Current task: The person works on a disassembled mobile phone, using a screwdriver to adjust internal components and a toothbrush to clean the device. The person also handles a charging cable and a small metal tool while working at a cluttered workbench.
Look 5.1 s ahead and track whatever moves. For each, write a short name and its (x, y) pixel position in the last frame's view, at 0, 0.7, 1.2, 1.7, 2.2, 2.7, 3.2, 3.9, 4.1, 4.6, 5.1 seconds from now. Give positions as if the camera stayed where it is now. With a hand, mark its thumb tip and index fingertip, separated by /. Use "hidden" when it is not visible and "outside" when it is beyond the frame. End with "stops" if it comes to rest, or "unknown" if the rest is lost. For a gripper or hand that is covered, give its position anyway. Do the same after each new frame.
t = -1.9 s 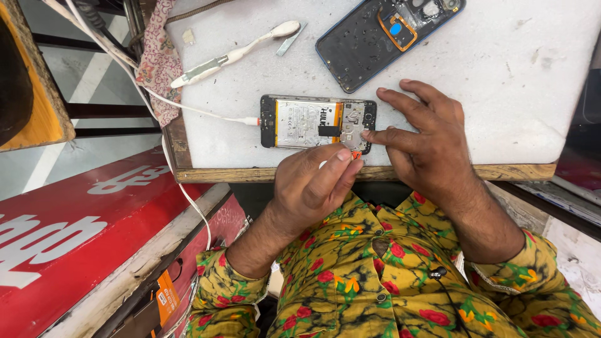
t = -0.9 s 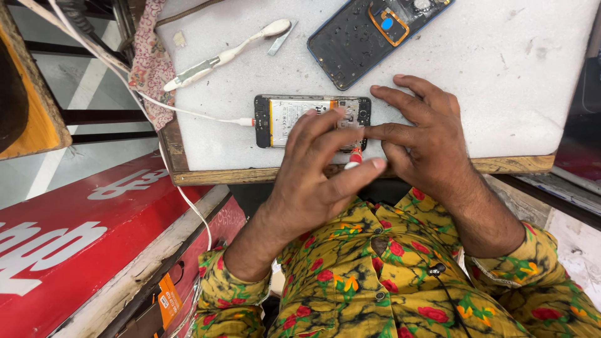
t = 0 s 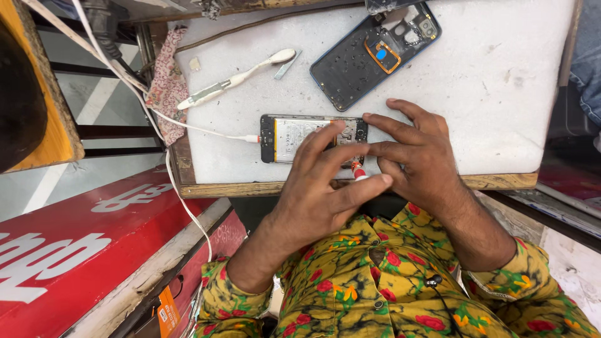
red and white screwdriver: (359, 172) (319, 89) (315, 65) (335, 122) (351, 142) (316, 131) (320, 129) (320, 127) (321, 125) (342, 129) (341, 121)
left hand: (362, 196)/(383, 189) (333, 92)/(302, 57) (330, 74)/(297, 39) (353, 134)/(320, 95) (366, 149)/(341, 119) (332, 129)/(304, 114) (332, 129)/(312, 113) (332, 126)/(311, 108) (332, 124)/(313, 106) (340, 142)/(373, 123) (345, 136)/(373, 109)
right hand: (386, 157)/(363, 149) (391, 150)/(369, 142) (395, 136)/(387, 129) (376, 148)/(385, 131) (379, 148)/(386, 142) (385, 141)/(385, 115) (391, 139)/(386, 124) (393, 139)/(385, 126) (393, 138)/(385, 125) (393, 138)/(383, 127) (390, 137)/(379, 128)

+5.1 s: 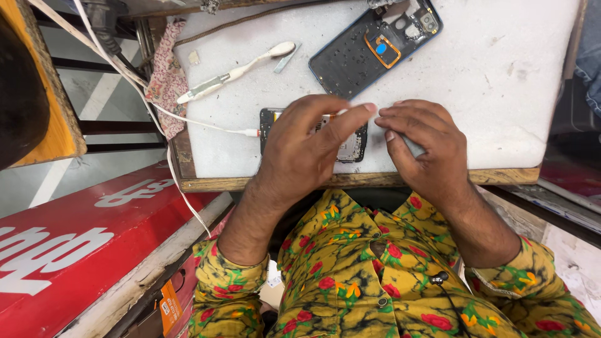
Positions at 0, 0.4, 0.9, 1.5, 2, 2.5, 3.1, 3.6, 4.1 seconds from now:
red and white screwdriver: (341, 113) hidden hidden hidden hidden hidden (308, 110) (348, 119) (357, 124)
left hand: (345, 129)/(374, 101) (341, 110)/(346, 84) (343, 111)/(353, 85) (335, 125)/(364, 96) (347, 135)/(371, 105) (348, 130)/(355, 102) (322, 117)/(294, 76) (357, 131)/(335, 90) (369, 132)/(351, 104)
right hand: (391, 130)/(381, 120) (387, 130)/(378, 122) (384, 133)/(375, 122) (385, 134)/(378, 122) (386, 136)/(380, 123) (388, 135)/(379, 122) (391, 136)/(384, 123) (390, 137)/(394, 125) (394, 134)/(397, 121)

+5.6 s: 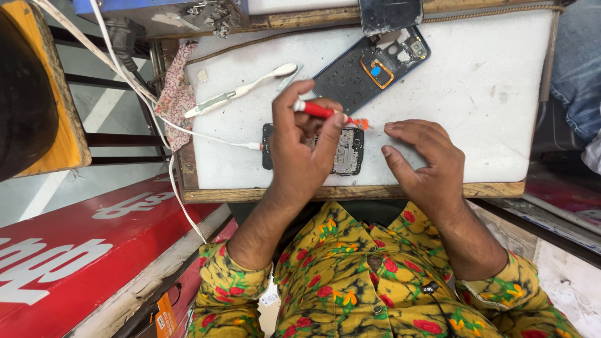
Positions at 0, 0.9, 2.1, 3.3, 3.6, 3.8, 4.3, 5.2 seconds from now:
red and white screwdriver: (322, 112) (350, 142) hidden (358, 136) (356, 133) (354, 132) (359, 132) (378, 137)
left hand: (337, 116)/(310, 82) (363, 148)/(342, 117) (426, 177)/(440, 152) (370, 135)/(358, 116) (367, 133)/(355, 113) (366, 132)/(353, 112) (369, 134)/(359, 117) (376, 146)/(399, 129)
right hand: (386, 146)/(390, 132) (383, 151)/(389, 144) (430, 163)/(434, 146) (394, 153)/(394, 139) stops

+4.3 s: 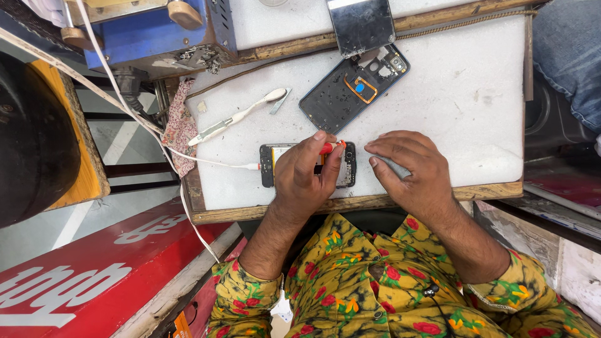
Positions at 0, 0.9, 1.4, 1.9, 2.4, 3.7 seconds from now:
red and white screwdriver: (327, 147) (344, 150) hidden hidden hidden (335, 159)
left hand: (341, 148)/(320, 134) (348, 159)/(357, 142) (343, 157)/(366, 134) (349, 156)/(366, 133) (353, 157)/(367, 134) (344, 167)/(358, 153)

